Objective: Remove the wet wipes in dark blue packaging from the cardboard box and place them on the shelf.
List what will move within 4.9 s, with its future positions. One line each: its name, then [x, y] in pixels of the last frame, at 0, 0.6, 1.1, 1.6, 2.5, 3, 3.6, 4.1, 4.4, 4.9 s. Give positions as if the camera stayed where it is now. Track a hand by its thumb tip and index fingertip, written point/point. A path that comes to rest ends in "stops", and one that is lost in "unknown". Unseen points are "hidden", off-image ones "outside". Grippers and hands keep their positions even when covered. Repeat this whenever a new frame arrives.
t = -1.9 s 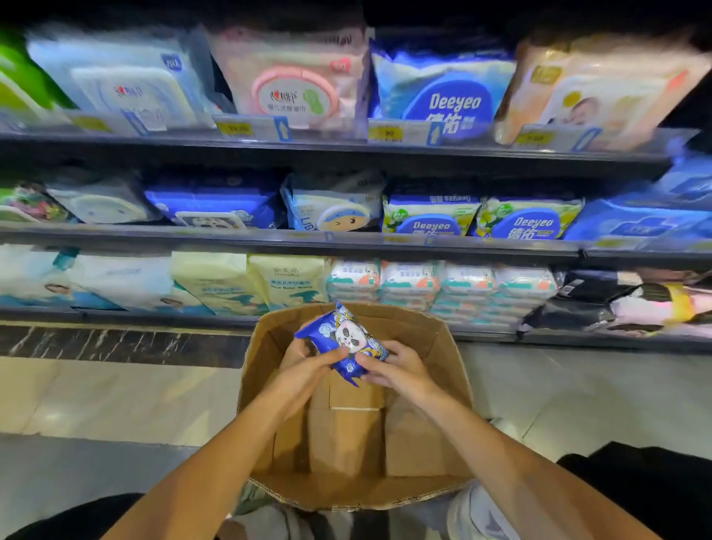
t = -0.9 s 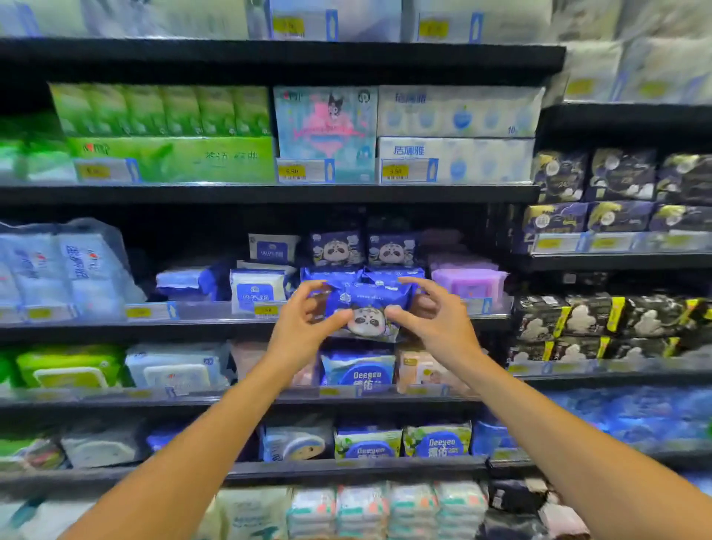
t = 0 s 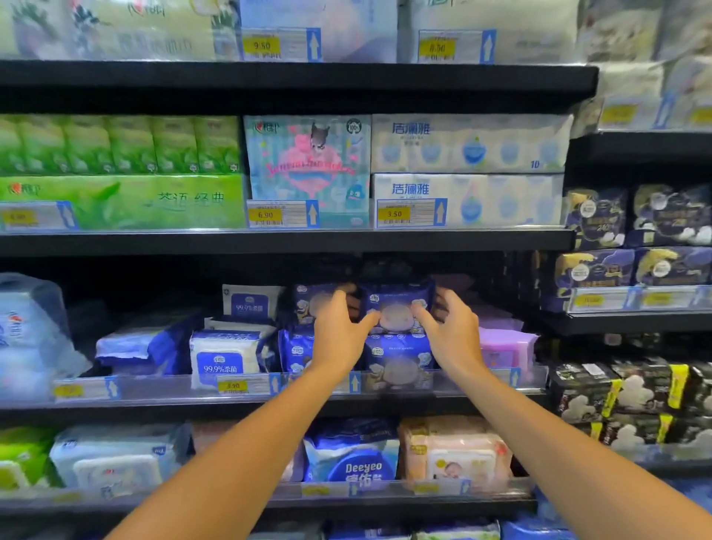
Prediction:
left hand: [378, 310]/[355, 295] [369, 321]/[363, 309] [363, 340]/[361, 312] [359, 472]/[366, 431] [374, 489]/[370, 433] [329, 505]/[334, 442] [268, 494]/[266, 445] [127, 511]/[135, 449] [145, 494]/[145, 441] [149, 508]/[144, 439]
right hand: [412, 305]/[424, 294] [415, 309]/[421, 309] [413, 321]/[435, 303] [458, 475]/[447, 428] [444, 504]/[444, 445] [425, 514]/[422, 447] [334, 507]/[332, 459] [247, 507]/[242, 456] [232, 502]/[245, 457] [234, 503]/[239, 445]

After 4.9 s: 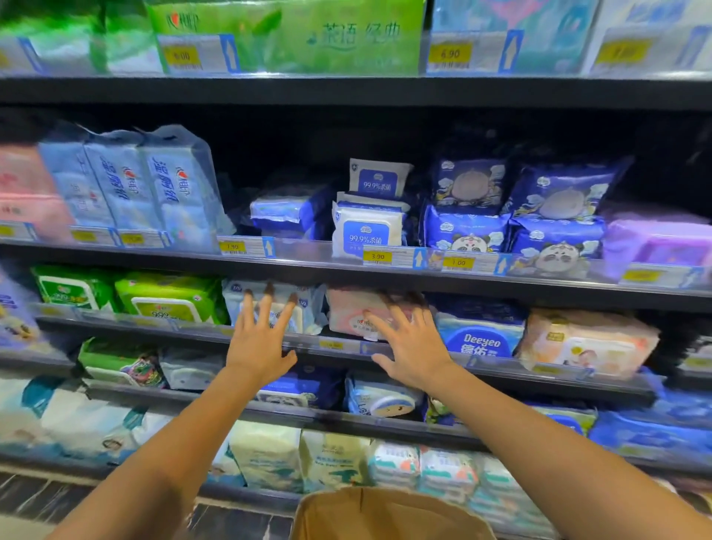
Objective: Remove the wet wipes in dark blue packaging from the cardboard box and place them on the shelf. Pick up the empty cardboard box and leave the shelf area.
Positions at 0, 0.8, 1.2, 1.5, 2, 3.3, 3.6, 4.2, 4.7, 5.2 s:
open brown cardboard box: [389, 517] [389, 517] [389, 517] [389, 517] [389, 517] outside outside outside outside outside
left hand: [300, 348]/[289, 296] [403, 354]/[405, 315] [603, 328]/[615, 276] [603, 323]/[614, 266] [526, 398]/[519, 347] outside outside outside outside outside/[687, 482]
right hand: [372, 355]/[370, 311] [467, 370]/[459, 325] [659, 297]/[679, 258] [658, 300]/[677, 256] [659, 408]/[659, 346] outside outside outside outside unknown

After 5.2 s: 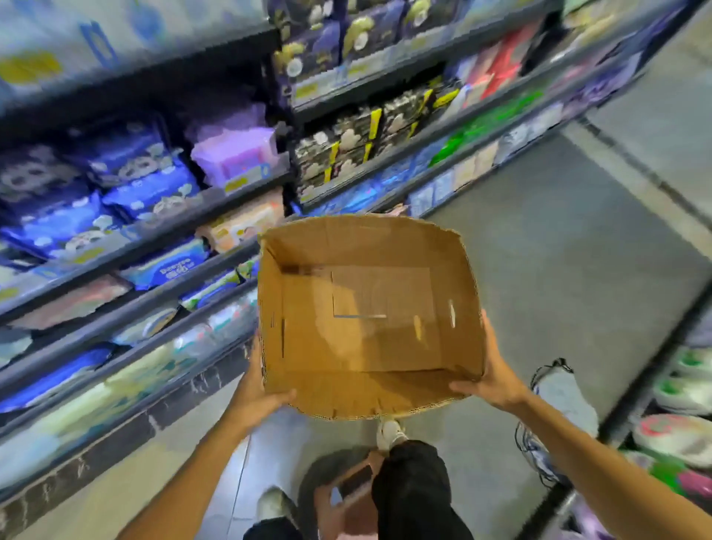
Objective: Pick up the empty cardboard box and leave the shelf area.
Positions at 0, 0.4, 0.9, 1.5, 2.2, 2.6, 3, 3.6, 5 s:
open brown cardboard box: [370, 316] [550, 256] outside outside outside outside outside outside outside
left hand: [304, 395]/[264, 329] [406, 308]/[376, 210] [638, 181]/[678, 63] outside outside outside outside outside outside
right hand: [454, 391]/[476, 312] [630, 412]/outside outside outside outside outside outside outside outside

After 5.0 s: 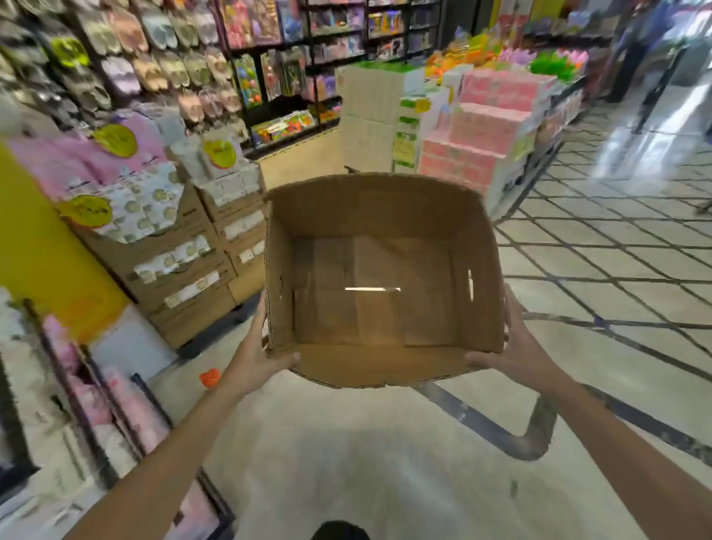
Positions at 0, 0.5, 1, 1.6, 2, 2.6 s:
open brown cardboard box: [384, 281] [327, 206] [286, 208] [271, 252] [278, 286] [283, 296]
left hand: [305, 355]/[267, 291] [292, 256]/[258, 230] [276, 253]/[245, 241] [265, 282]/[240, 277] [277, 312]/[256, 313] [283, 325]/[264, 325]
right hand: [461, 357]/[494, 277] [378, 235]/[388, 189] [332, 211]/[324, 184] [308, 248]/[299, 233] [310, 278]/[301, 266] [314, 289]/[307, 277]

